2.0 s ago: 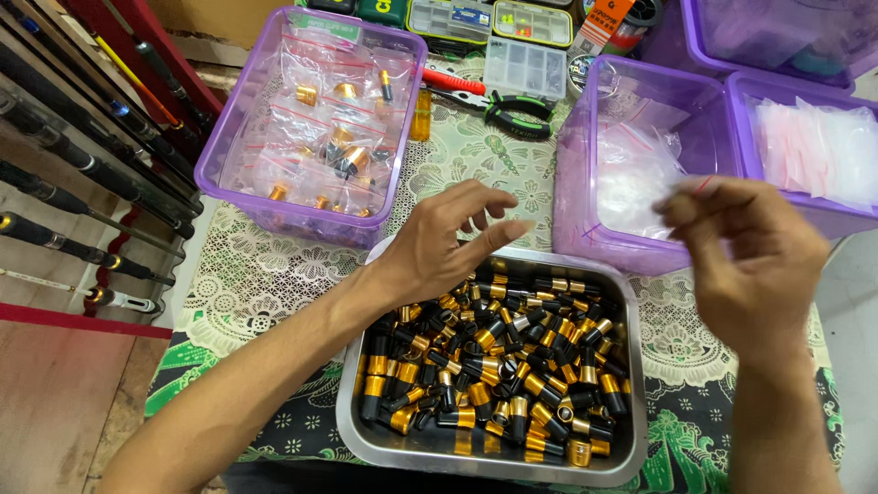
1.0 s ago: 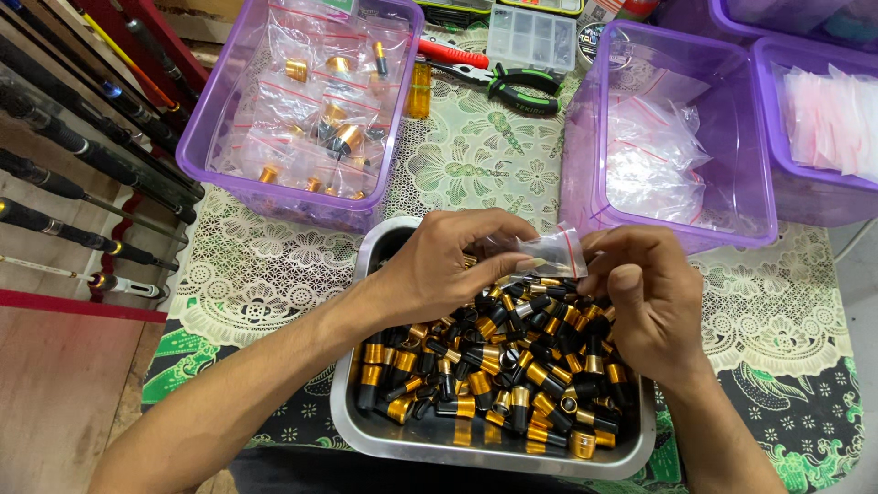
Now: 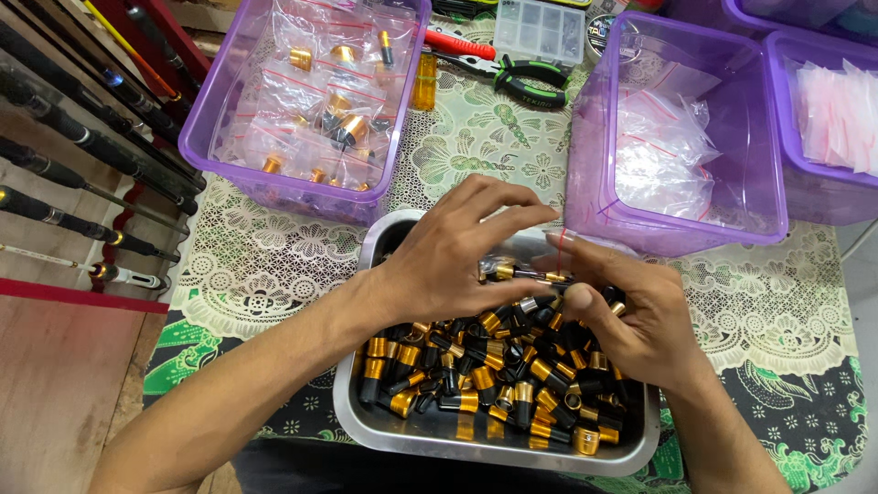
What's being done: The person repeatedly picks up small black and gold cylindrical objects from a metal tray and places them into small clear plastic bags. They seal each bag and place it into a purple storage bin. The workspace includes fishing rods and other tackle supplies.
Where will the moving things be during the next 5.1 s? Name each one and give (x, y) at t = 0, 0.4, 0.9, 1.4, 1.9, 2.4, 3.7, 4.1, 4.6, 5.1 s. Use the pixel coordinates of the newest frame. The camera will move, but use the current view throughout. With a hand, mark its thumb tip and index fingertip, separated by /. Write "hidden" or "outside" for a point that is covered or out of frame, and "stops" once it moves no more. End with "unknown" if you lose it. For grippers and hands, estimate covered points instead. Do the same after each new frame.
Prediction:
small clear zip bag: (528, 258) (530, 258) (511, 246) (508, 235) (498, 225) (497, 223) (500, 220) (502, 218) (522, 262) (524, 256)
black and gold cylindrical cap: (487, 353) (487, 353) (487, 353) (487, 353) (487, 353) (487, 353) (488, 351) (528, 288) (574, 251) hidden
left hand: (546, 285)/(559, 212) (541, 277)/(550, 227) (540, 261)/(540, 226) (537, 266)/(536, 203) (532, 243)/(534, 196) (532, 243)/(535, 195) (527, 236)/(532, 197) (526, 234)/(538, 196) (540, 289)/(567, 247) (537, 278)/(562, 258)
right hand: (569, 284)/(552, 233) (556, 306)/(534, 253) (524, 308)/(518, 267) (601, 290)/(586, 253) (576, 306)/(563, 277) (514, 352)/(509, 332) (491, 366)/(488, 336) (535, 303)/(540, 275) (593, 270)/(615, 240) (561, 291)/(563, 258)

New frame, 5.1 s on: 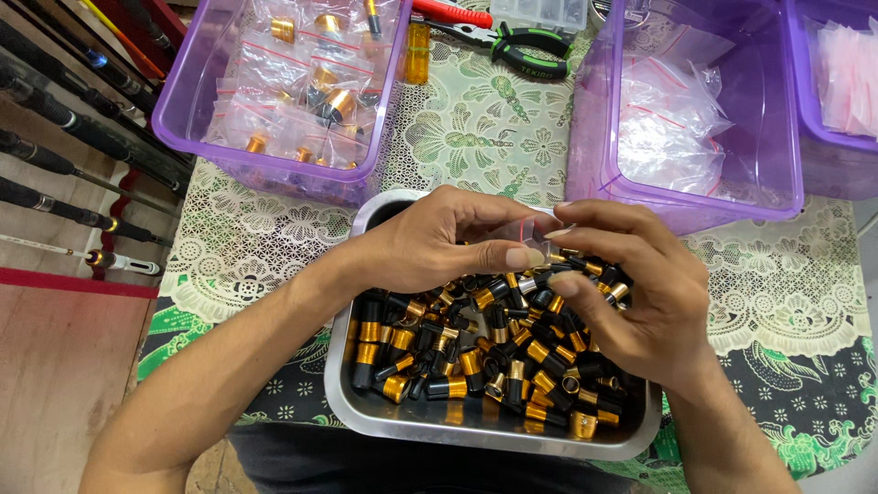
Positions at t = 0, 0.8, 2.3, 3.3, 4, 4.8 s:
small clear zip bag: (519, 235) (526, 242) (537, 246) (540, 259) (538, 238) (540, 252)
black and gold cylindrical cap: hidden hidden (541, 252) (539, 265) (520, 252) (536, 258)
left hand: (532, 258)/(560, 236) (539, 260)/(553, 237) (537, 237)/(545, 234) (543, 250)/(547, 252) (527, 217)/(531, 221) (537, 243)/(539, 237)
right hand: (558, 272)/(560, 236) (562, 252)/(565, 249) (560, 241)/(570, 238) (550, 248)/(558, 253) (570, 239)/(585, 249) (561, 253)/(570, 247)

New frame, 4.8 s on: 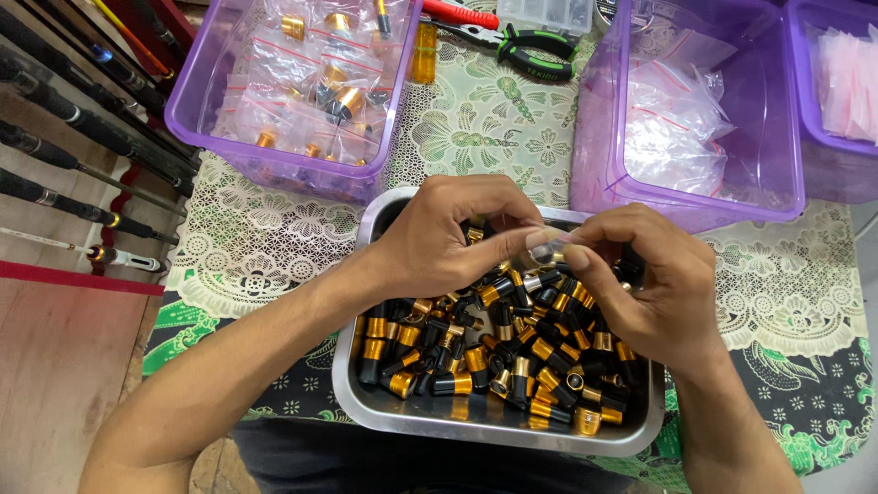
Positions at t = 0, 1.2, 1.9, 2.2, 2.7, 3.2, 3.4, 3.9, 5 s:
small clear zip bag: (547, 248) (546, 265) (516, 156) outside outside outside outside (357, 5) outside
black and gold cylindrical cap: (543, 254) (542, 273) (506, 171) (382, 1) outside outside outside (350, 8) (347, 0)
left hand: (546, 239)/(547, 234) (553, 246)/(553, 247) (484, 130)/(488, 127) outside outside outside (342, 3)/outside (344, 21)/outside (521, 207)/(521, 202)
right hand: (568, 250)/(577, 244) (573, 246)/(579, 253) (606, 239)/(600, 220) (596, 240)/(593, 226) (583, 250)/(580, 231) (582, 253)/(581, 233) (582, 254)/(577, 234) (577, 253)/(575, 238) (571, 237)/(572, 227)

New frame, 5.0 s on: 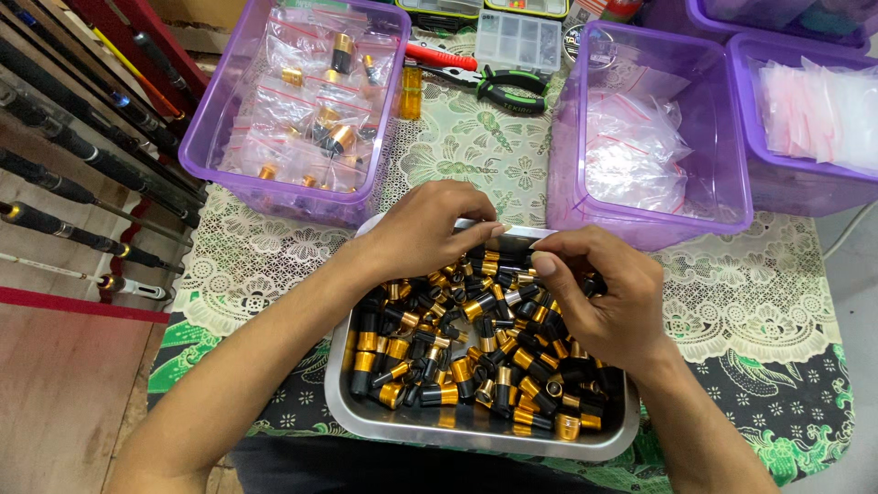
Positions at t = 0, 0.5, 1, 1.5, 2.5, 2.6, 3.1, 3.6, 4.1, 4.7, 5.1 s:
small clear zip bag: hidden hidden (648, 112) (533, 216) (552, 232) (562, 218) (558, 227) (516, 255) (522, 274) (515, 273) (496, 258)
left hand: (496, 227)/(498, 222) (495, 231)/(481, 228) (492, 228)/(480, 224) (511, 234)/(529, 226) (509, 243)/(526, 238) (508, 236)/(525, 232) (507, 243)/(526, 238) (523, 279)/(531, 246) (515, 262)/(526, 255) (514, 254)/(525, 251) (528, 300)/(530, 216)
right hand: (537, 252)/(538, 243) (628, 110)/(628, 108) (630, 98)/(640, 96) (518, 247)/(524, 240) (588, 233)/(599, 216) (563, 256)/(602, 197) (532, 277)/(569, 193) (554, 259)/(559, 249) (614, 254)/(584, 233) (552, 260)/(541, 273) (559, 301)/(508, 251)

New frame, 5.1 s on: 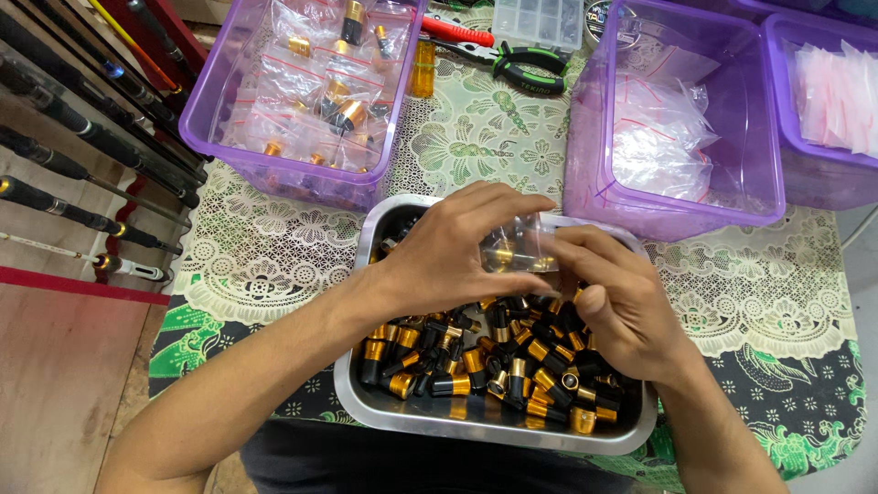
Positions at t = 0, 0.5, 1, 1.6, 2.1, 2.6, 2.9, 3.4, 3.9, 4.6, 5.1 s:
small clear zip bag: (519, 246) (511, 240) (494, 211) (494, 209) (505, 220) (505, 224) (503, 226) (532, 234) (519, 254) (540, 242) (540, 239)
black and gold cylindrical cap: (546, 357) (546, 357) (546, 357) hidden hidden (568, 219) (559, 221) hidden hidden (529, 260) (529, 261)
left hand: (551, 290)/(556, 201) (538, 269)/(546, 209) (522, 229)/(529, 186) (527, 234)/(529, 188) (530, 254)/(537, 193) (527, 257)/(536, 192) (528, 257)/(541, 197) (525, 249)/(555, 255) (535, 294)/(550, 282) (533, 235)/(542, 236) (535, 234)/(548, 243)
right hand: (590, 293)/(531, 238) (565, 290)/(530, 239) (576, 269)/(565, 237) (539, 362)/(539, 335) (540, 355)/(546, 341) (570, 243)/(583, 198) (564, 233)/(579, 201) (552, 263)/(557, 224) (559, 250)/(563, 252) (560, 249)/(566, 233) (565, 248)/(578, 227)

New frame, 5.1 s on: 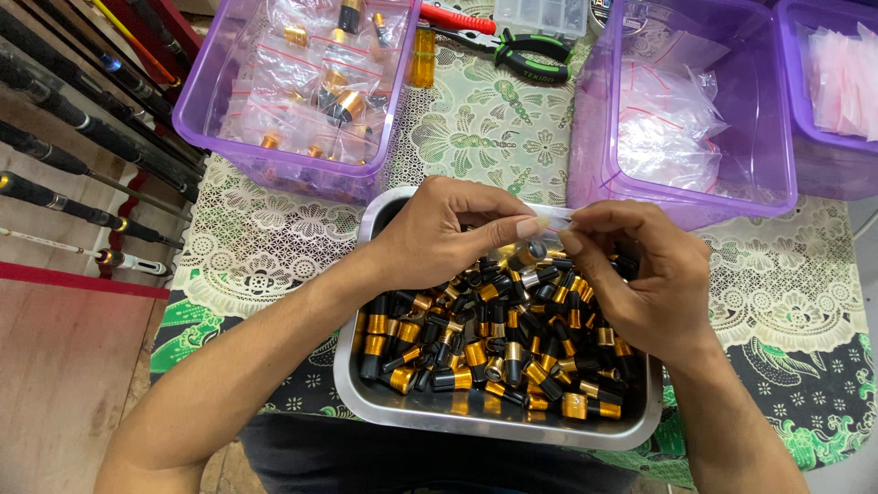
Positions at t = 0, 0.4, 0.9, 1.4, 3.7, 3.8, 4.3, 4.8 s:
small clear zip bag: (540, 231) (543, 231) (535, 247) (536, 252) outside outside (326, 4) outside
black and gold cylindrical cap: (530, 254) (534, 250) (534, 257) (533, 261) (319, 9) outside outside (326, 1)
left hand: (535, 226)/(548, 235) (535, 222)/(549, 229) (538, 242)/(552, 241) (542, 245)/(550, 246) outside (313, 12)/outside (309, 7)/(317, 1) (505, 173)/(509, 161)
right hand: (566, 240)/(580, 219) (568, 236)/(585, 209) (549, 244)/(552, 243) (547, 249)/(553, 252) stops

